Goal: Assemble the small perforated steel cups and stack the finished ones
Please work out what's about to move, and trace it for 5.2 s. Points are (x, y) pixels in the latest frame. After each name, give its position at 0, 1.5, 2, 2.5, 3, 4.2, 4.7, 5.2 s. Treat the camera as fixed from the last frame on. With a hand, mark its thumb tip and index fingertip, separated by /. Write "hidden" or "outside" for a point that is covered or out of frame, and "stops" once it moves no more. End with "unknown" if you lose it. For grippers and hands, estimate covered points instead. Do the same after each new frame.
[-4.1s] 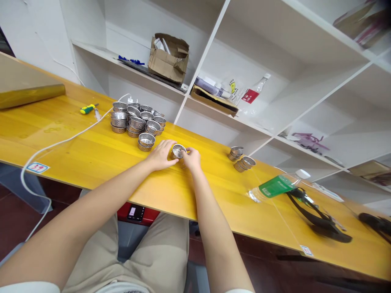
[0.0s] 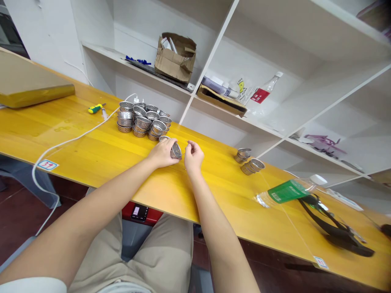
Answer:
small perforated steel cup: (175, 151) (174, 150) (174, 150) (174, 152) (175, 152) (178, 147) (178, 143) (177, 140)
left hand: (177, 159)/(178, 143) (178, 159)/(177, 142) (178, 159)/(178, 143) (179, 161)/(179, 145) (179, 161)/(179, 144) (181, 157)/(180, 139) (177, 162)/(173, 162) (176, 163)/(172, 163)
right hand: (190, 145)/(186, 141) (183, 147)/(180, 145) (182, 148)/(178, 146) (181, 149)/(175, 150) (180, 148)/(176, 149) (184, 148)/(183, 149) unknown

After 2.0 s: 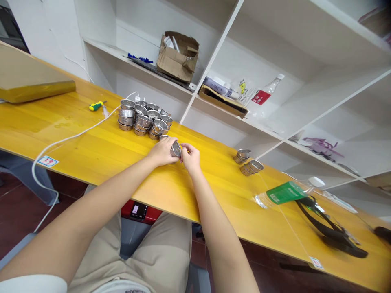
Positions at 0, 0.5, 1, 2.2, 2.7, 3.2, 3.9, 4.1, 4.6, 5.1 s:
small perforated steel cup: (175, 150) (176, 151) (176, 151) (180, 147) (179, 143) (178, 139) (167, 137) stops
left hand: (179, 159)/(179, 142) (179, 160)/(180, 144) (180, 160)/(180, 144) (181, 157)/(181, 139) (178, 162)/(174, 161) (177, 163)/(173, 162) (177, 162)/(175, 159) stops

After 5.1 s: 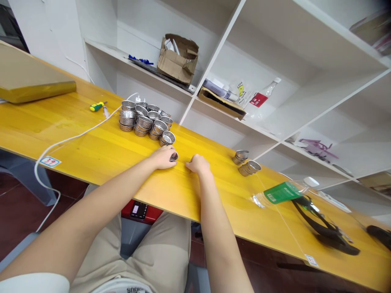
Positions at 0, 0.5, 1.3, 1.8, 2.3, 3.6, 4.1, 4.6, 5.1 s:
left hand: (176, 163)/(175, 158) (178, 164)/(177, 154) (181, 165)/(179, 150) (181, 164)/(179, 149) (182, 166)/(180, 148) (181, 164)/(181, 152) stops
right hand: (187, 164)/(190, 164) (187, 159)/(187, 160) (187, 146)/(184, 145) (182, 148)/(179, 148) (180, 148)/(177, 148) (179, 151)/(182, 151) (179, 153)/(179, 157) (180, 154)/(177, 156) (181, 155)/(180, 160)

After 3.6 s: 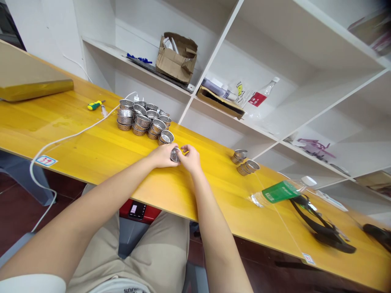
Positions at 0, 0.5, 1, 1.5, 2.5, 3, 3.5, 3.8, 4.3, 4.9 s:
small perforated steel cup: (175, 155) (175, 155) (175, 155) (175, 155) (182, 150) (183, 150) (183, 151) stops
left hand: (179, 163)/(179, 151) (179, 164)/(180, 150) (179, 163)/(180, 150) (178, 163)/(180, 150) (178, 151)/(179, 147) (174, 146)/(176, 147) (177, 146)/(176, 145) (176, 142)/(178, 141) stops
right hand: (177, 151)/(180, 150) (177, 153)/(177, 156) (178, 153)/(176, 155) (179, 155)/(178, 159) (185, 151)/(183, 156) stops

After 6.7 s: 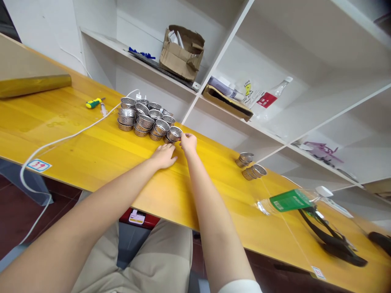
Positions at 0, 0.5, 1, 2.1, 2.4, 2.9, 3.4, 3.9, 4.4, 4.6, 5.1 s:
left hand: (176, 157)/(175, 150) (177, 158)/(176, 149) (177, 159)/(176, 153) (176, 159)/(175, 152) (177, 159)/(175, 154) (176, 159)/(175, 152) (176, 159)/(175, 154) (176, 159)/(175, 155) (170, 147)/(174, 136) (170, 148)/(172, 137) (169, 149)/(171, 139)
right hand: (182, 133)/(180, 135) (168, 139)/(182, 127) (169, 136)/(178, 125) (169, 139)/(183, 125) (170, 139)/(183, 126) (169, 139)/(181, 127) (173, 133)/(176, 130) stops

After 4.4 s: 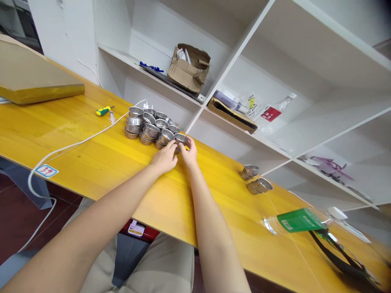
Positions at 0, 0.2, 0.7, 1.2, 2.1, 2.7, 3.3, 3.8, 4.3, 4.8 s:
stack of nested perforated steel cups: (259, 186) (259, 186) (259, 186) (259, 186) (221, 175) (187, 165) (196, 165) stops
left hand: (175, 157)/(179, 146) (175, 157)/(177, 146) (174, 158)/(176, 148) (179, 168)/(179, 166) (186, 172)/(187, 160) (186, 173)/(186, 156) (182, 167)/(181, 155) (181, 166)/(181, 156) (186, 170)/(192, 149) (187, 168)/(194, 153)
right hand: (180, 143)/(184, 136) (179, 144)/(183, 137) (179, 144)/(184, 137) (204, 150)/(211, 144) unknown

